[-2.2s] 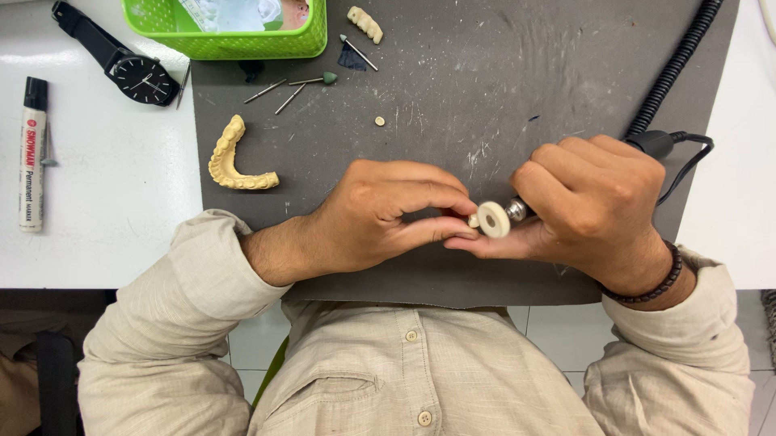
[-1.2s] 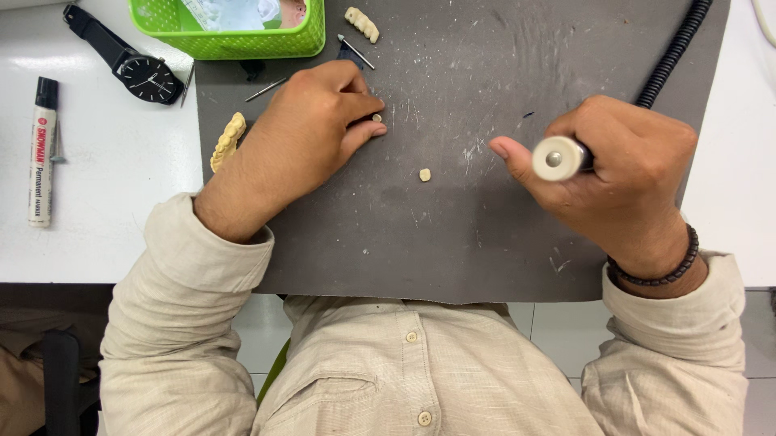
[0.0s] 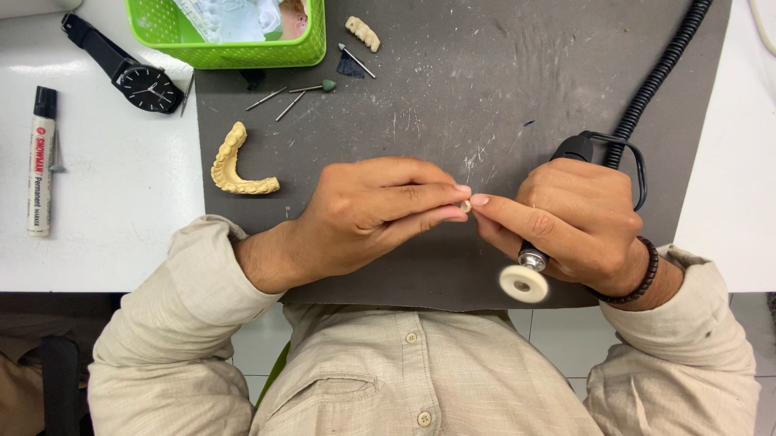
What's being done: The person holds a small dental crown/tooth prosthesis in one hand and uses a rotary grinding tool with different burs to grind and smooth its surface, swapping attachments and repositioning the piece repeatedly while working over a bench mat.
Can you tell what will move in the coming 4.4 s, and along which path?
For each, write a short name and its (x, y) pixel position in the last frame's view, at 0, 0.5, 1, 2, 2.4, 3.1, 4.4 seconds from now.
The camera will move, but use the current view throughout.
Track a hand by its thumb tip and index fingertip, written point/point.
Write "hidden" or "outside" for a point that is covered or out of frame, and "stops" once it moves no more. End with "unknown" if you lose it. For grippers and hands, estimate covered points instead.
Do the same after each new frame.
black rotary handpiece: (555, 200) (559, 196) (581, 181) (581, 184) (594, 183) (547, 208) (569, 187)
cream polishing wheel bur: (524, 283) (511, 282) (510, 238) (488, 248) (545, 254) (525, 279) (478, 262)
small round ivory dental crown: (464, 206) (465, 204) (464, 218) (468, 241) (465, 228) (467, 217) hidden
left hand: (453, 221)/(462, 197) (457, 222)/(468, 200) (456, 237)/(469, 210) (460, 255)/(467, 235) (457, 237)/(474, 225) (454, 226)/(468, 203) (452, 265)/(464, 250)
right hand: (475, 206)/(478, 199) (472, 212)/(473, 199) (454, 248)/(542, 207) (445, 245)/(543, 215) (465, 239)/(524, 193) (470, 221)/(484, 208) (447, 267)/(535, 231)

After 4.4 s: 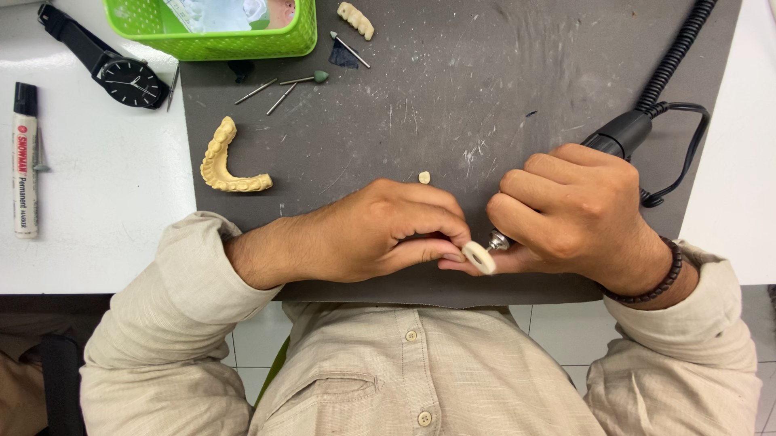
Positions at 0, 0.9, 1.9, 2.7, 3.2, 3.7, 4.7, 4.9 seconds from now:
black rotary handpiece: (572, 179) (564, 201) (577, 182) (579, 179) (580, 179) (562, 202) (580, 176) (591, 171)
cream polishing wheel bur: (479, 257) (537, 309) (527, 258) (489, 248) (490, 246) (541, 297) (503, 248) (498, 250)
left hand: (452, 260)/(465, 245) (454, 237)/(466, 223) (457, 245)/(472, 221) (461, 255)/(473, 230) (461, 257)/(474, 232) (457, 233)/(464, 213) (455, 250)/(462, 226) (450, 252)/(455, 232)
right hand: (447, 262)/(537, 225) (475, 233)/(471, 220) (463, 248)/(535, 210) (447, 249)/(545, 216) (448, 251)/(546, 217) (477, 226)/(473, 214) (461, 232)/(539, 208) (458, 260)/(557, 216)

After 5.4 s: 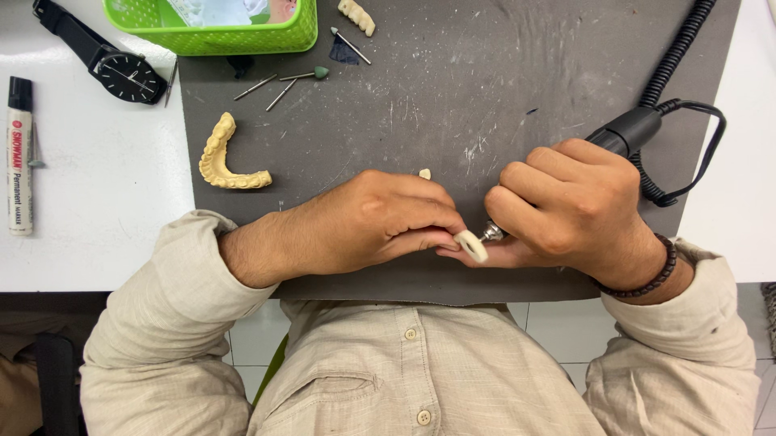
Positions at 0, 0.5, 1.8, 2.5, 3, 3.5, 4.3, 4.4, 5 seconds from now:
black rotary handpiece: (575, 172) (583, 171) (583, 188) (553, 214) (573, 205) (574, 126) (547, 138) (576, 108) (578, 137)
cream polishing wheel bur: (472, 246) (476, 237) (555, 269) (558, 314) (582, 297) (528, 94) (581, 118) (636, 59) (623, 66)
small round ivory dental crown: (457, 239) (459, 234) (460, 223) (462, 227) (442, 176) (378, 125) stops
left hand: (451, 251)/(459, 234) (448, 245)/(455, 226) (456, 237)/(459, 211) (457, 239)/(460, 213) (434, 194)/(433, 173) (388, 157)/(382, 123) (550, 183)/(562, 119) (595, 164)/(590, 85) (685, 173)/(615, 197)
right hand: (441, 239)/(535, 218) (444, 239)/(545, 216) (467, 245)/(520, 197) (464, 248)/(477, 225) (473, 241)/(505, 206) (537, 114)/(559, 94) (502, 138)/(575, 89) (511, 122)/(539, 92) (524, 162)/(523, 142)

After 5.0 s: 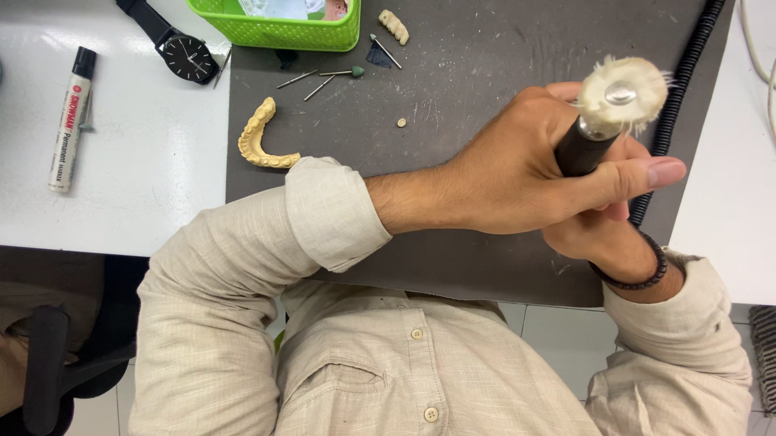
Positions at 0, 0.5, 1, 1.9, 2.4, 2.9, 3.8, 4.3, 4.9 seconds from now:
black rotary handpiece: (580, 155) (567, 142) (544, 136) (552, 147) (551, 131) (563, 108) (477, 224) (472, 223) (554, 143)
cream polishing wheel bur: (622, 94) (597, 41) (550, 60) (579, 48) (577, 24) (545, 5) (353, 221) (342, 220) (218, 93)
left hand: (675, 180)/(613, 205) (682, 187)/(583, 218) (638, 109)/(575, 176) (658, 178)/(571, 207) (656, 143)/(591, 185) (528, 33)/(536, 24) (343, 230)/(331, 230) (336, 233)/(319, 229) (220, 105)/(219, 81)
right hand: (527, 181)/(528, 162) (523, 204)/(529, 200) (504, 165)/(526, 153) (525, 188)/(532, 204) (555, 174)/(521, 180) (582, 134)/(551, 164) (468, 256)/(510, 204) (456, 255)/(509, 199) (536, 177)/(598, 149)

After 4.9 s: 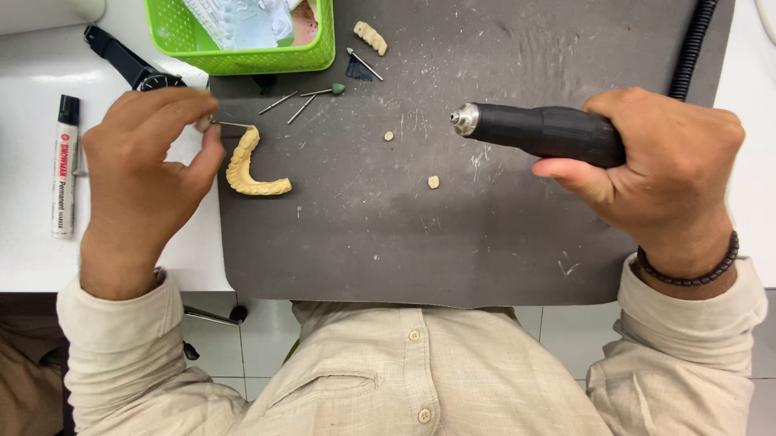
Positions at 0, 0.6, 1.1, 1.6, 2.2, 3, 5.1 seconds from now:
black rotary handpiece: (555, 132) (507, 137) (506, 131) (504, 132) (504, 129) (459, 171) (451, 152)
cream polishing wheel bur: (204, 122) (233, 105) stops
green cone grinding bur: (337, 88) (350, 87) (361, 86) (358, 99) (371, 95) (363, 141) (368, 117)
left hand: (211, 128)/(206, 106) (348, 92)/(374, 61) (371, 96)/(367, 67) (371, 109)/(363, 85) (373, 98)/(383, 79) (446, 195)/(449, 144) (434, 167)/(441, 132)
right hand: (538, 170)/(603, 134) (490, 170)/(543, 136) (487, 166)/(535, 134) (486, 168)/(530, 136) (486, 164)/(532, 139) (441, 208)/(458, 162) unknown

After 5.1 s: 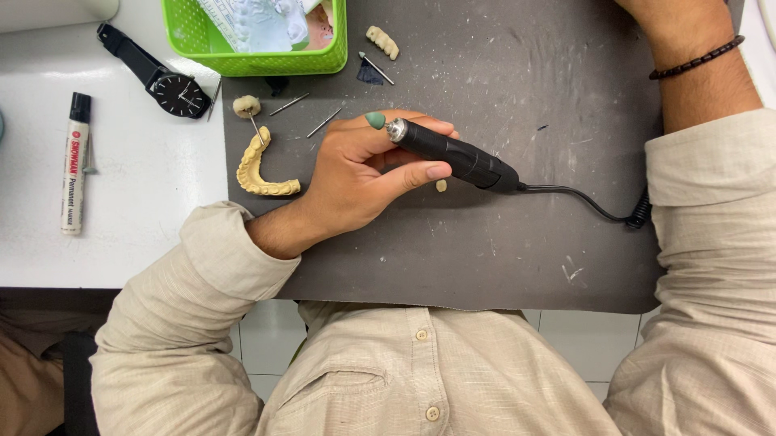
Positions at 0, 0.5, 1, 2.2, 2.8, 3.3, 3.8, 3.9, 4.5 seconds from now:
black rotary handpiece: (457, 156) (435, 108) (504, 241) (612, 223) (577, 249) (567, 241) (559, 246) (555, 246) (632, 258)
green cone grinding bur: (376, 120) (310, 119) (399, 327) (529, 86) (549, 112) (554, 110) (556, 123) (556, 128) (489, 183)
squarish ivory dental crown: (441, 185) (441, 185) (441, 185) (450, 190) (462, 233) (469, 217) (467, 212) (467, 211) (459, 222)
left hand: (440, 170)/(448, 136) (415, 136)/(407, 94) (464, 271)/(484, 261) (452, 210)/(444, 193) (454, 246)/(461, 232) (456, 230)/(463, 213) (458, 224)/(469, 203) (459, 225)/(471, 201) (456, 236)/(461, 218)

